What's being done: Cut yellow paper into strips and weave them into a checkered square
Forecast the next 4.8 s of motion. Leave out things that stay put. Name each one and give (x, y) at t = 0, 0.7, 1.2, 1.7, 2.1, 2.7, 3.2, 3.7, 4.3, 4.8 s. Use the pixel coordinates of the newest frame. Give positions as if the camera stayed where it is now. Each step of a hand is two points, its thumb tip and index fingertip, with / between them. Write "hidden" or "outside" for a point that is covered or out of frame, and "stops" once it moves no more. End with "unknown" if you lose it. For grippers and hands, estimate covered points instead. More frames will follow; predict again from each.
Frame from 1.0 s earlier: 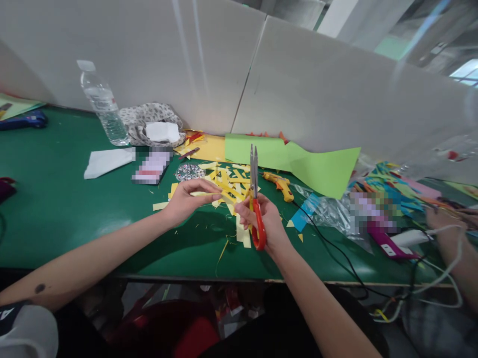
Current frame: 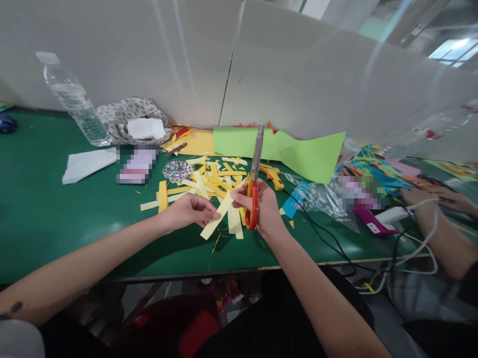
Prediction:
red and yellow handled scissors: (253, 179) (276, 172) (277, 172) (270, 173) (259, 176) (254, 179) (237, 189) (254, 181) stops
pale yellow paper strip: (217, 216) (239, 192) (238, 194) (238, 194) (238, 194) hidden hidden hidden hidden hidden
pale yellow paper strip: (158, 203) (158, 203) (158, 203) (157, 202) (160, 142) (212, 209) (206, 200) (201, 172) (218, 198) (219, 198)
left hand: (220, 216)/(218, 219) (221, 228)/(221, 229) (186, 184)/(184, 184) (191, 195)/(186, 196) (175, 150)/(170, 150) (217, 211)/(220, 212) (214, 205)/(214, 204) (203, 180)/(198, 178) (219, 207)/(214, 204) (219, 212)/(215, 201)
right hand: (231, 193)/(245, 187) (252, 179)/(268, 177) (255, 173)/(268, 175) (247, 180)/(260, 179) (237, 186)/(253, 184) (230, 193)/(243, 188) (218, 204)/(231, 198) (231, 188)/(235, 189) (222, 195)/(236, 189) (223, 195)/(240, 188)

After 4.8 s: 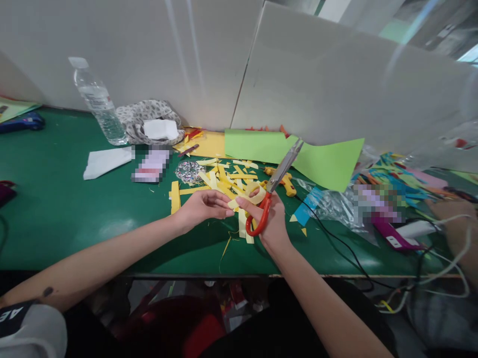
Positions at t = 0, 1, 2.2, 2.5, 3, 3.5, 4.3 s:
red and yellow handled scissors: (270, 188) (295, 180) (265, 188) (253, 195) (253, 194) (251, 195) (249, 196)
pale yellow paper strip: (240, 202) (245, 198) (234, 207) (225, 200) (226, 194) stops
left hand: (232, 215)/(228, 204) (229, 209)/(227, 202) (220, 200)/(227, 201) (217, 192)/(221, 174) (228, 199)/(224, 201) (226, 195)/(220, 197) (225, 196)/(218, 198)
right hand: (237, 198)/(255, 193) (263, 184)/(279, 184) (246, 192)/(251, 198) (230, 211)/(246, 202) stops

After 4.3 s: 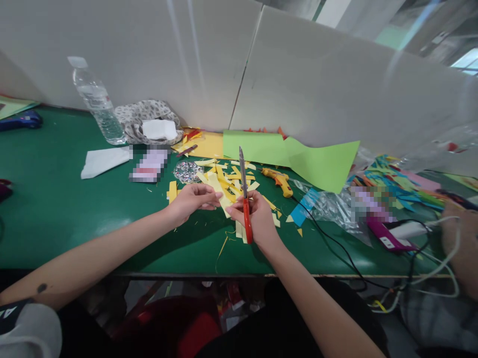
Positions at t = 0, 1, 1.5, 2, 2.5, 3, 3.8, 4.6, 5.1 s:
red and yellow handled scissors: (246, 196) (275, 183) (265, 187) (254, 192) (248, 196) (230, 200) (230, 201) stops
pale yellow paper strip: (221, 196) (234, 197) (242, 193) (236, 204) (219, 179) (196, 164) (197, 169) (197, 166) (203, 165)
left hand: (222, 196)/(215, 198) (219, 196)/(215, 196) (226, 203)/(222, 202) (228, 223)/(224, 222) (223, 196)/(217, 195) (214, 186)/(213, 183) (215, 185)/(212, 186) stops
right hand: (225, 210)/(241, 201) (250, 192)/(265, 188) (238, 194)/(252, 192) (231, 206)/(246, 197) (228, 205)/(245, 194) (218, 212)/(236, 198) (217, 213)/(235, 197) (217, 212)/(233, 206) (218, 210)/(234, 208)

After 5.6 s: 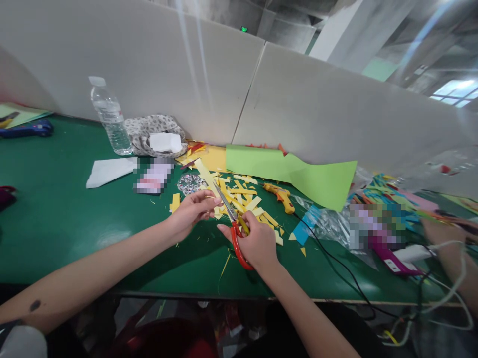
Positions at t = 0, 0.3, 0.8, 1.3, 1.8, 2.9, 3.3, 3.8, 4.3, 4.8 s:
pale yellow paper strip: (208, 181) (212, 180) (209, 183) (209, 185) (213, 190) (213, 194) (212, 202) stops
left hand: (222, 200)/(216, 201) (223, 198)/(219, 198) (214, 188)/(211, 192) (218, 194)/(213, 198) (220, 198)/(216, 201) (213, 189)/(209, 192) stops

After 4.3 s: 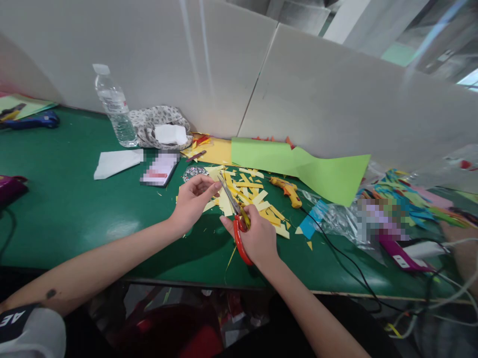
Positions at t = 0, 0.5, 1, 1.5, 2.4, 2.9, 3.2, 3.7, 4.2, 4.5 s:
red and yellow handled scissors: (238, 211) (239, 212) (241, 212) (241, 209) (251, 207) (248, 209) (251, 207) (294, 191) (281, 193) (271, 197)
pale yellow paper strip: (223, 196) (223, 195) (227, 201) (230, 206) (231, 206) (227, 207) (228, 205) (275, 202) stops
pale yellow paper strip: hidden hidden hidden hidden hidden hidden hidden (191, 217) (223, 147) (202, 192)
left hand: (220, 185)/(215, 187) (222, 184)/(217, 188) (227, 190)/(221, 194) (232, 196)/(224, 199) (232, 202)/(224, 202) (225, 189)/(223, 194) (223, 186)/(220, 191) (205, 214)/(202, 207) (204, 165)/(205, 162) (220, 184)/(221, 180)
right hand: (226, 218)/(241, 216) (225, 218)/(241, 220) (233, 218)/(244, 217) (234, 216)/(246, 220) (231, 220)/(243, 213) (228, 229)/(240, 216) (230, 225)/(244, 214) (272, 192)/(281, 197) (263, 198)/(273, 202) (258, 197)/(263, 209)

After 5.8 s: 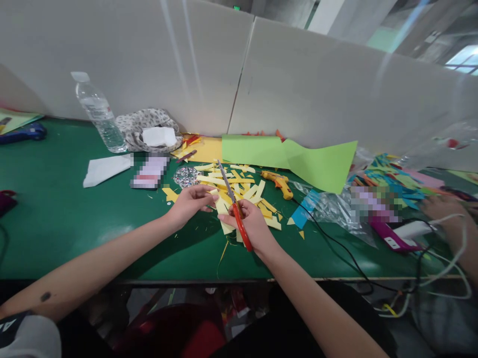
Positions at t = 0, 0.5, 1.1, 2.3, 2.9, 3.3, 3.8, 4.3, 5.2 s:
red and yellow handled scissors: (235, 204) (237, 203) (237, 203) (248, 199) (248, 199) (248, 199) (248, 198) (243, 201) (276, 182)
pale yellow paper strip: (223, 212) (222, 212) (221, 208) (219, 198) (219, 193) (220, 193) (221, 194) (219, 201) (238, 201)
left hand: (218, 197)/(216, 192) (216, 196)/(215, 190) (215, 190)/(214, 190) (227, 205)/(223, 209) (226, 207)/(225, 206) (227, 208)/(224, 207) (227, 210)/(224, 208) (214, 188)/(213, 193) (225, 214)/(222, 217)
right hand: (220, 216)/(232, 212) (222, 217)/(233, 210) (221, 219)/(233, 210) (226, 214)/(241, 206) (225, 212)/(241, 207) (224, 213)/(241, 207) (225, 213)/(244, 205) (224, 219)/(237, 209) (254, 193)/(267, 188)

